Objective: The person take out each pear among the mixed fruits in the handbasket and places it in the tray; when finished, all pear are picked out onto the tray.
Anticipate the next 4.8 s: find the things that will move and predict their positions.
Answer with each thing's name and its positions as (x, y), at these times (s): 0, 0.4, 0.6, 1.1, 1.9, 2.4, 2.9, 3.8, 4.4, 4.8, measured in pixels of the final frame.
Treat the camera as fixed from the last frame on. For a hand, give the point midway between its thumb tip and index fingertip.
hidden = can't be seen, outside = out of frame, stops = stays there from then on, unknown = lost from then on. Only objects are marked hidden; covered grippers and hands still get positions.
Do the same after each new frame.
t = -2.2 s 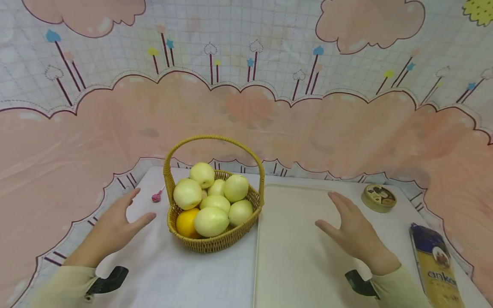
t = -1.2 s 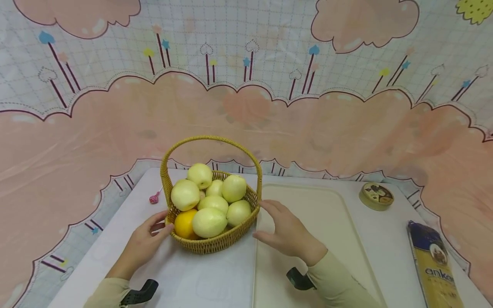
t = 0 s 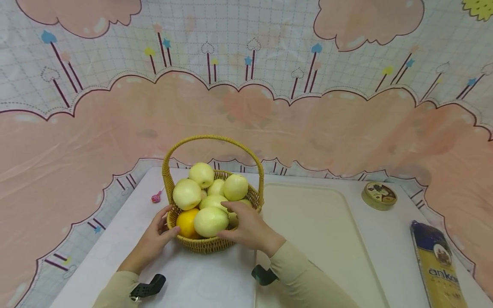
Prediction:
pale yellow-green pear: (211, 222) (211, 222) (211, 222) (212, 221) (227, 214) (245, 211) (273, 202) (282, 190) (276, 187) (274, 188)
right hand: (215, 218) (208, 219) (207, 218) (208, 218) (220, 212) (239, 207) (266, 200) (276, 186) (269, 181) (266, 181)

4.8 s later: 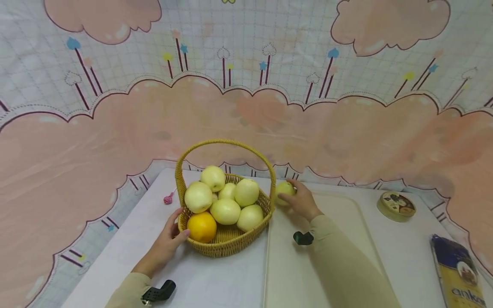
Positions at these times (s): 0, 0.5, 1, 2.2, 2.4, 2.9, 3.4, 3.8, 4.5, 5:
right hand: (278, 186) (279, 186) (281, 185) (272, 198) (266, 201) (242, 202) (215, 196) (201, 191) (191, 190) (189, 188)

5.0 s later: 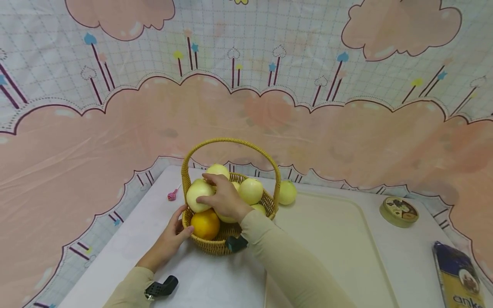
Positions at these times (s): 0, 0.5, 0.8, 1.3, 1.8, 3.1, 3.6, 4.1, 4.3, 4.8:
pale yellow-green pear: (200, 195) (202, 197) (201, 197) (204, 197) (217, 191) (281, 200) (312, 197) (316, 198) (315, 199) (312, 197)
right hand: (195, 185) (197, 190) (196, 191) (199, 191) (213, 187) (280, 198) (310, 194) (314, 194) (313, 195) (310, 193)

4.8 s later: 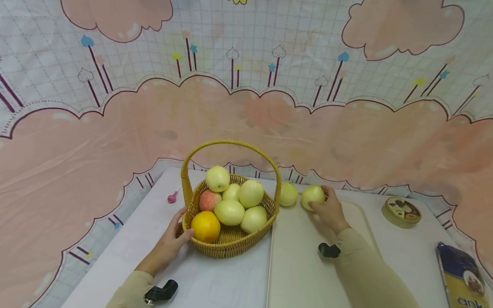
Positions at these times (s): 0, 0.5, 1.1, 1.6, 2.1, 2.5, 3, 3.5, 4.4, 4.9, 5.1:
right hand: (311, 194) (309, 192) (307, 190) (307, 188) (313, 190) (313, 190) (312, 190) (303, 196) (275, 210) (252, 207) (246, 206)

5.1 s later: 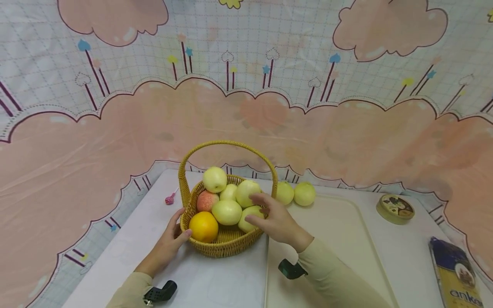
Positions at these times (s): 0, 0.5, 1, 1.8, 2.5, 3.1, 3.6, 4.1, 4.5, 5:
pale yellow-green pear: (226, 212) (226, 212) (226, 212) (226, 212) (226, 213) (226, 215) (227, 217) (226, 216) (231, 215) (246, 216)
right hand: (243, 205) (230, 204) (223, 204) (221, 207) (220, 208) (220, 209) (219, 212) (218, 214) (222, 208) (239, 208)

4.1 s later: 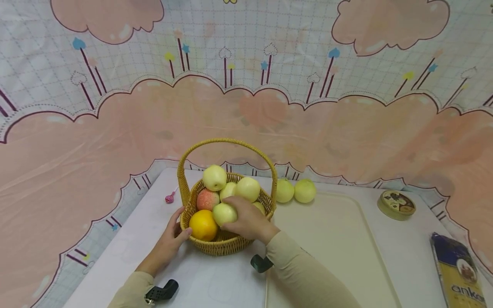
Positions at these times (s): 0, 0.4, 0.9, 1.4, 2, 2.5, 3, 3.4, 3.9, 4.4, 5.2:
pale yellow-green pear: (226, 215) (230, 214) (246, 214) (261, 218) (293, 213) (321, 209) (328, 204) (331, 202) (329, 201) (329, 199) (329, 196)
right hand: (217, 212) (222, 207) (239, 207) (255, 212) (287, 209) (315, 203) (324, 197) (326, 195) (325, 194) (324, 191) (324, 188)

